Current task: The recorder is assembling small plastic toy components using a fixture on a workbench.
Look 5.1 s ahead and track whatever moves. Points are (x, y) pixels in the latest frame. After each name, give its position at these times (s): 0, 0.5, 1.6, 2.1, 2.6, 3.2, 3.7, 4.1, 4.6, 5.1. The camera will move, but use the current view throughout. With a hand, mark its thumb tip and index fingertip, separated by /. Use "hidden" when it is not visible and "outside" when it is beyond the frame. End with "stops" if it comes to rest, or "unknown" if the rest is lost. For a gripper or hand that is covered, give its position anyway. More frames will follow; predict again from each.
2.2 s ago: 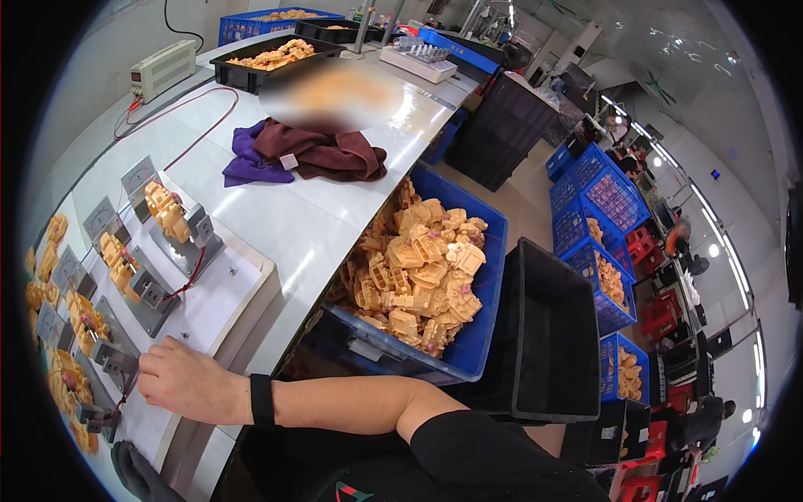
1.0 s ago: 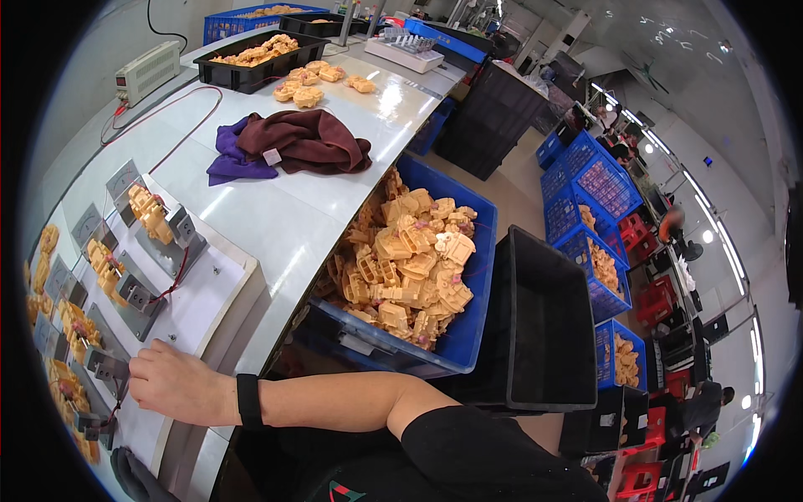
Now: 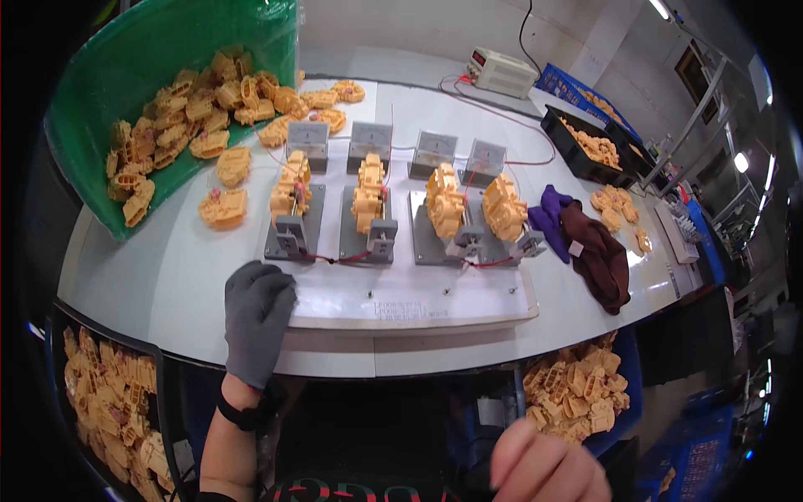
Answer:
left hand: (281, 299)/(279, 287) (285, 297)/(284, 284) (284, 297)/(282, 285) (287, 297)/(286, 286) (284, 296)/(283, 286) (285, 305)/(282, 293) (279, 298)/(277, 287) (290, 293)/(288, 282) (302, 288)/(298, 285) (288, 265)/(285, 258)
right hand: outside (457, 291)/(459, 283) (517, 286)/(518, 284) (517, 288)/(519, 286) (516, 286)/(518, 278) (374, 300)/(377, 293) (409, 283)/(404, 279) (452, 281)/(443, 280) (443, 272)/(436, 276) (437, 260)/(429, 257)

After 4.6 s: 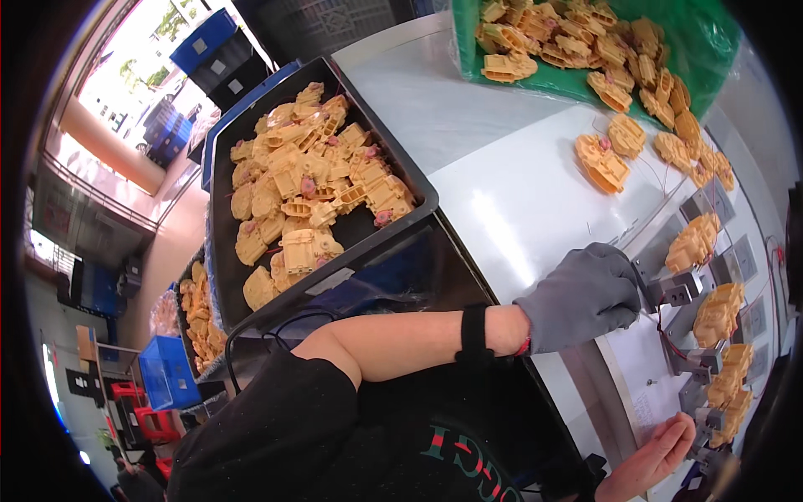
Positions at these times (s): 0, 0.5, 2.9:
left hand: (627, 317)/(625, 309) (647, 296)/(642, 280) unknown
right hand: (682, 421)/(675, 415) (685, 404)/(682, 393) (305, 414)/(296, 410)

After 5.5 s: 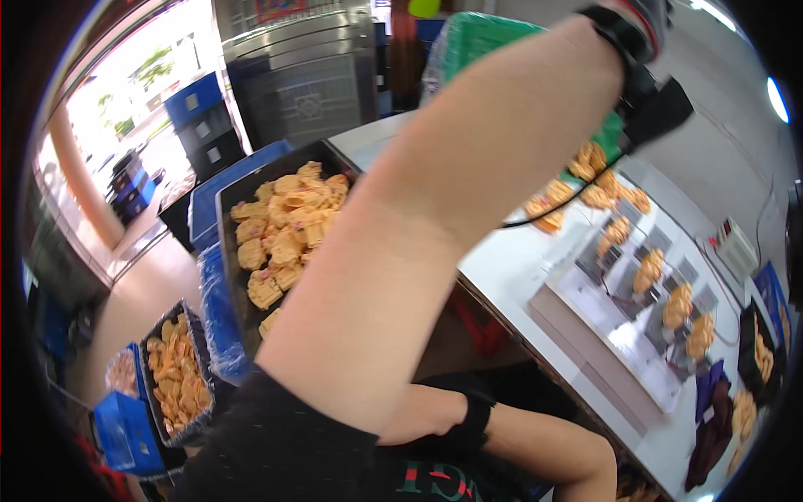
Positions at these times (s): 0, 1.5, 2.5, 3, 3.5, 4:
left hand: outside (568, 225)/(581, 229) (585, 301)/(594, 290) (587, 293)/(593, 288) (554, 265)/(560, 255) (552, 261)/(556, 252)

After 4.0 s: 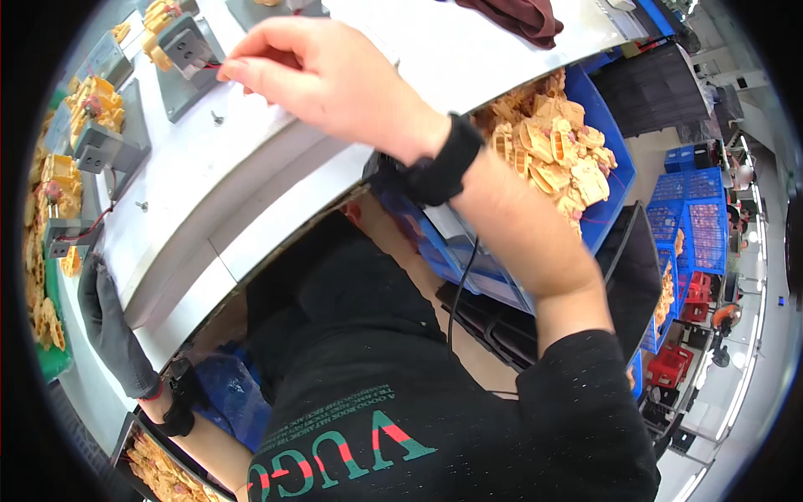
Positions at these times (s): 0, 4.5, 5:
right hand: (237, 80)/(236, 77) outside outside

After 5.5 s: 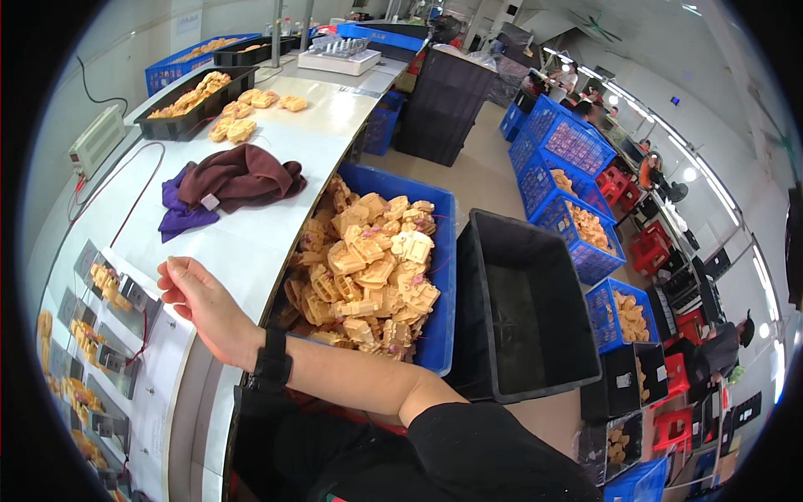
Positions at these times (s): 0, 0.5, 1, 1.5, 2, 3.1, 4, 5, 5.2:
left hand: (141, 496)/(134, 488) outside/(153, 500) outside/(156, 501) outside/(154, 497) outside/(155, 497) (166, 501)/(154, 496) (165, 499)/(153, 495) outside outside
right hand: (174, 263)/(161, 273) (196, 298)/(189, 290) (193, 315)/(186, 311) (173, 383)/(161, 376) (177, 430)/(159, 426) (164, 444)/(151, 440) (167, 440)/(152, 437) (175, 452)/(151, 443) (175, 451)/(151, 442)

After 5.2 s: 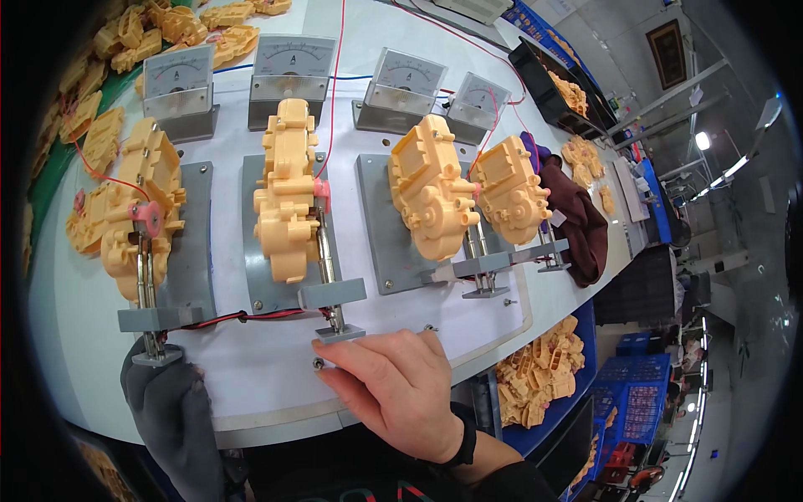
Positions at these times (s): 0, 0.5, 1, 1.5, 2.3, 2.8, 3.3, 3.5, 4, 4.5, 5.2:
left hand: (190, 395)/(187, 379) (192, 387)/(187, 372) (191, 386)/(185, 372) (217, 382)/(208, 369) (213, 373)/(205, 364) (176, 207)/(170, 189) unknown
right hand: (333, 371)/(329, 347) (334, 368)/(329, 345) (327, 364)/(323, 342) (345, 356)/(346, 334) (368, 391)/(366, 365) (183, 368)/(157, 298) (226, 346)/(211, 264) (278, 398)/(256, 367) (332, 345)/(333, 336) (319, 357)/(322, 348) (319, 358)/(321, 351)

